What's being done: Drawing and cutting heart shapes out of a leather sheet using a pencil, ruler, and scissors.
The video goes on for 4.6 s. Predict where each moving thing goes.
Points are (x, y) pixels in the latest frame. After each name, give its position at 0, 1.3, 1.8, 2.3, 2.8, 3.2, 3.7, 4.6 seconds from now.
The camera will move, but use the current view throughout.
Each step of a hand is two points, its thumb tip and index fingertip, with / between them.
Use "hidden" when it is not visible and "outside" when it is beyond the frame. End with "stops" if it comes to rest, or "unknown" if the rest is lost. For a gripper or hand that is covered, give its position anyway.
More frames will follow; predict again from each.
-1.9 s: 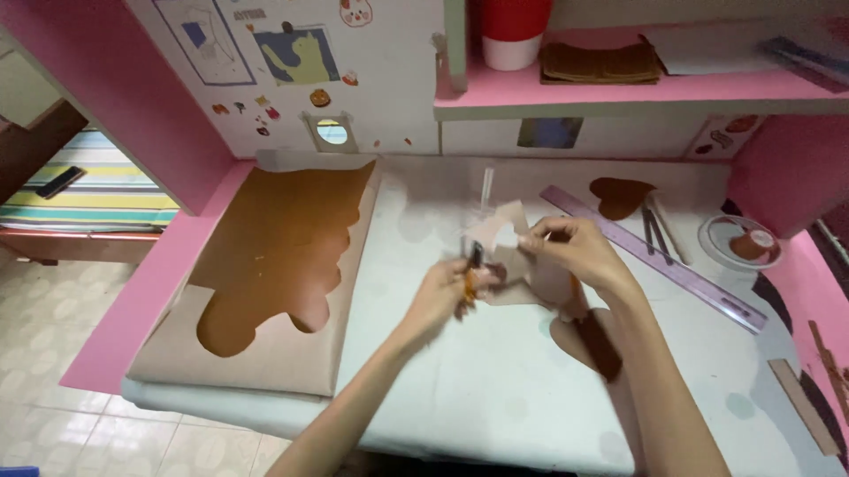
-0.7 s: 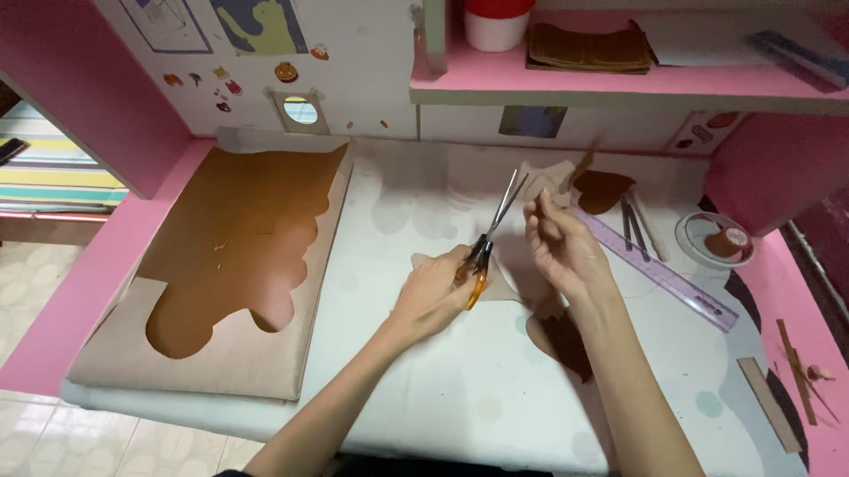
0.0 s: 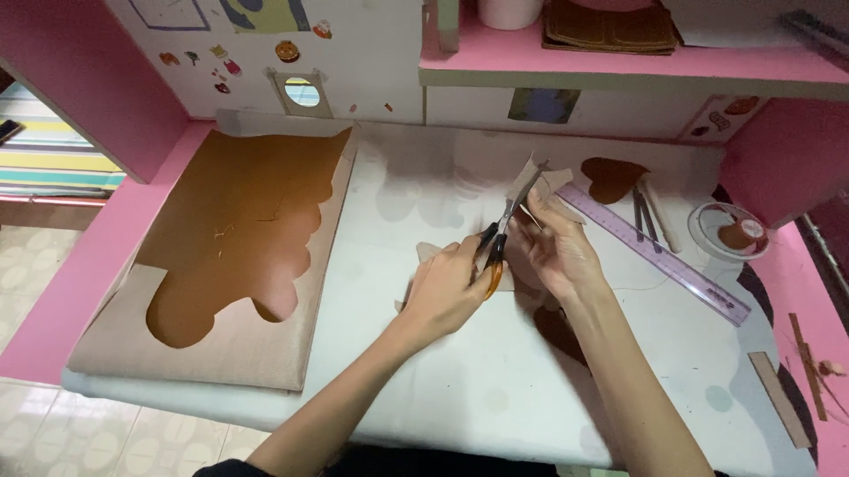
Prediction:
leather scrap with heart cutouts: (547, 186) (550, 187) (549, 185) (552, 186) (551, 185) (533, 194) (524, 199) (528, 188)
left hand: (490, 273)/(482, 247) (475, 265)/(466, 240) (474, 265)/(466, 243) (473, 265)/(468, 250) (477, 269)/(474, 257) (486, 268)/(477, 247) stops
right hand: (532, 192)/(531, 199) (534, 189)/(539, 190) (536, 192)/(540, 186) (534, 190)/(542, 184) (535, 189)/(542, 185) (516, 199)/(524, 193) (505, 205)/(519, 202) (511, 196)/(516, 194)

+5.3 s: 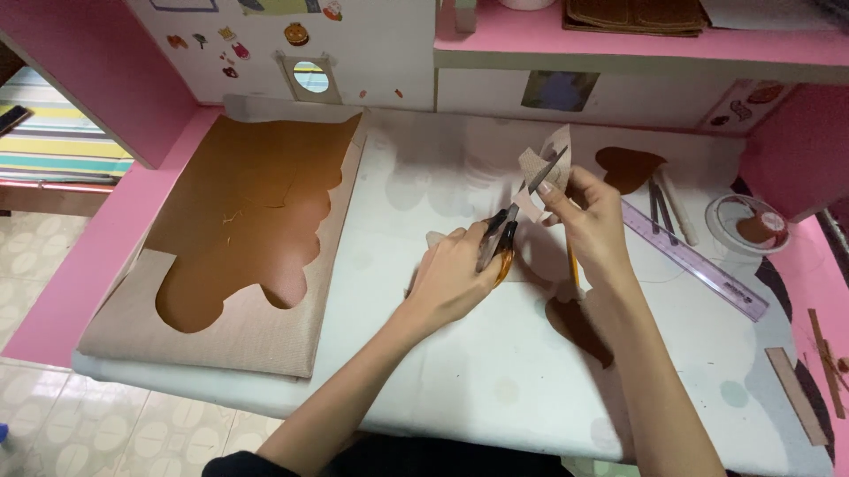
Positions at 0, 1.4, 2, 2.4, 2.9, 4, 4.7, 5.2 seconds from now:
left hand: (501, 264)/(489, 236) (497, 261)/(491, 250) (503, 265)/(494, 251) (503, 264)/(489, 239) (505, 269)/(494, 257) (502, 262)/(492, 242) stops
right hand: (538, 182)/(538, 181) (549, 178)/(551, 170) (555, 175)/(548, 181) (546, 180)/(545, 181) (561, 170)/(577, 128) (542, 187)/(552, 172) (541, 183)/(557, 143) (543, 184)/(562, 158)

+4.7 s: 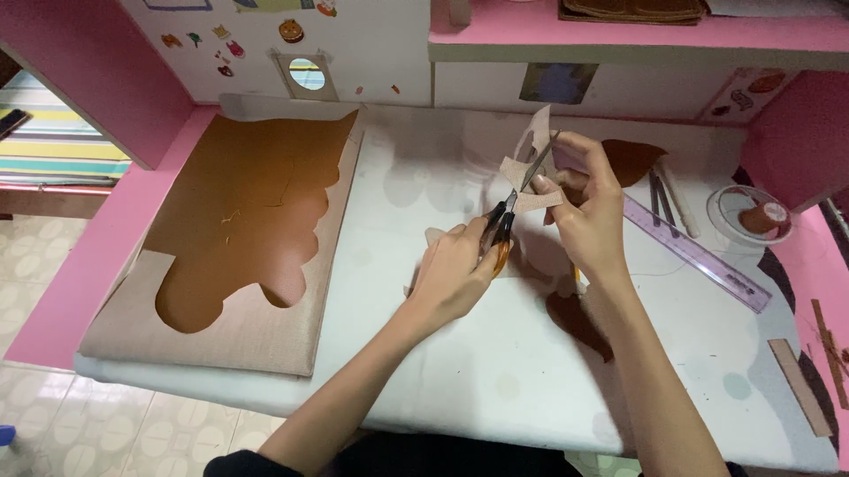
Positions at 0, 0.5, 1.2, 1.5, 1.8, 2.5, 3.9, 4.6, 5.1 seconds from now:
leather scrap with heart cutouts: (533, 164) (531, 170) (531, 173) (532, 175) (529, 177) (520, 172) (521, 184) (529, 187) (531, 189)
right hand: (538, 175)/(553, 135) (541, 177)/(559, 150) (553, 168)/(556, 162) (564, 167)/(572, 149) (576, 164)/(588, 144) (536, 176)/(532, 187) (549, 172)/(546, 180) (559, 165)/(555, 180) (561, 163)/(556, 175)

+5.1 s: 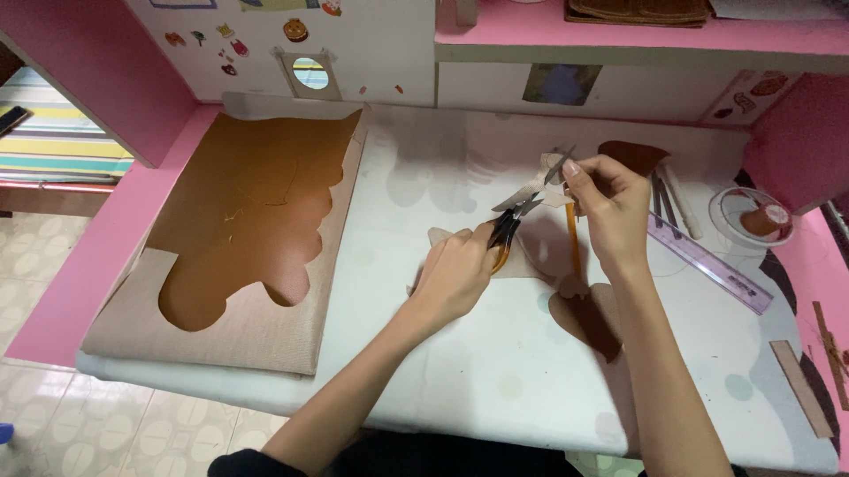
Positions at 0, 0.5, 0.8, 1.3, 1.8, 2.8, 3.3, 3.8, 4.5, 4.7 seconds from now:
leather scrap with heart cutouts: (536, 189) (534, 193) (523, 201) (519, 200) (523, 206) (503, 201) stops
right hand: (567, 163)/(561, 175) (565, 166)/(559, 173) (553, 178)/(548, 183) (543, 185)/(542, 189) (553, 179)/(548, 189) (535, 192)/(529, 189) (535, 187)/(527, 189) (534, 185)/(527, 185) (547, 179)/(539, 183) (544, 184)/(537, 187)

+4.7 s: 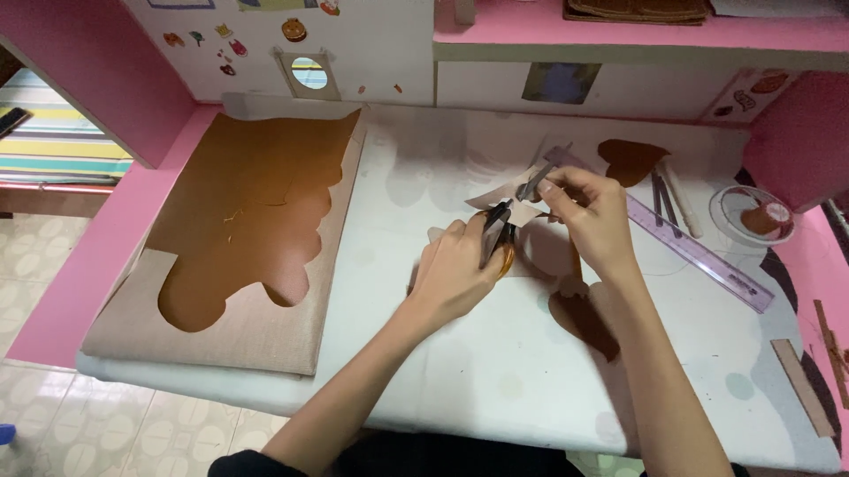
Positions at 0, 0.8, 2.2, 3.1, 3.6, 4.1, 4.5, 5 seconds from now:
orange and black scissors: (508, 212) (508, 213) (510, 212) (496, 200) (484, 199) (491, 208) (522, 223) (482, 208)
leather scrap with heart cutouts: (507, 199) (510, 204) (509, 204) (494, 191) (488, 194) (493, 202) (529, 228) (600, 193)
small leather heart: (533, 189) (541, 188) (541, 190) (546, 183) (577, 224) (592, 298) stops
left hand: (501, 255)/(484, 224) (494, 252)/(480, 227) (496, 251)/(483, 232) (484, 235)/(474, 217) (476, 232)/(467, 213) (481, 239)/(471, 219) (504, 251)/(498, 233) (468, 236)/(458, 226)
right hand: (543, 184)/(536, 187) (546, 183)/(543, 182) (540, 180)/(539, 177) (554, 176)/(548, 172) (578, 220)/(577, 221) (603, 299)/(600, 291) (528, 241)/(533, 227) (628, 196)/(624, 184)

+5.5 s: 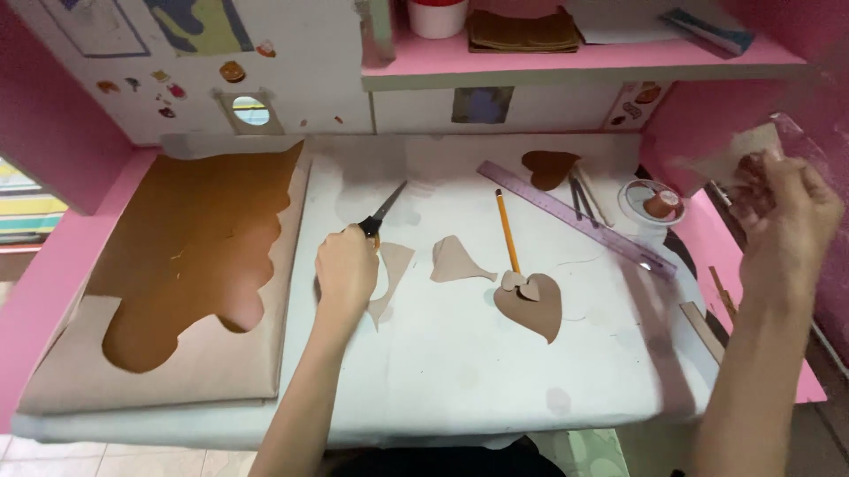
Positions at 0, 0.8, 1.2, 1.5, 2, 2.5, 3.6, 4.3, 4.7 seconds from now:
leather scrap with heart cutouts: (736, 156) (725, 260) (719, 313) stops
small leather heart: (529, 289) (529, 289) (526, 286) (541, 291) (550, 285) (537, 288) stops
orange pencil: (507, 233) (507, 233) (507, 233) (507, 233) (507, 233) (507, 233) (510, 237) (474, 197) (474, 197)
left hand: (359, 246)/(359, 256) (401, 251)/(384, 260) (488, 291)/(496, 270) (512, 290)/(504, 272) (523, 293)/(523, 294) (513, 308)/(511, 306) (501, 271)/(520, 260) (516, 302)/(521, 278) (511, 305)/(513, 274)
right hand: (768, 152)/(776, 191) (698, 287)/(708, 262) (528, 286)/(530, 279) (549, 292)/(545, 281) (556, 271)/(553, 271) (541, 291)/(542, 280) (570, 275)/(556, 274) (545, 295)/(548, 272) (543, 307)/(546, 271)

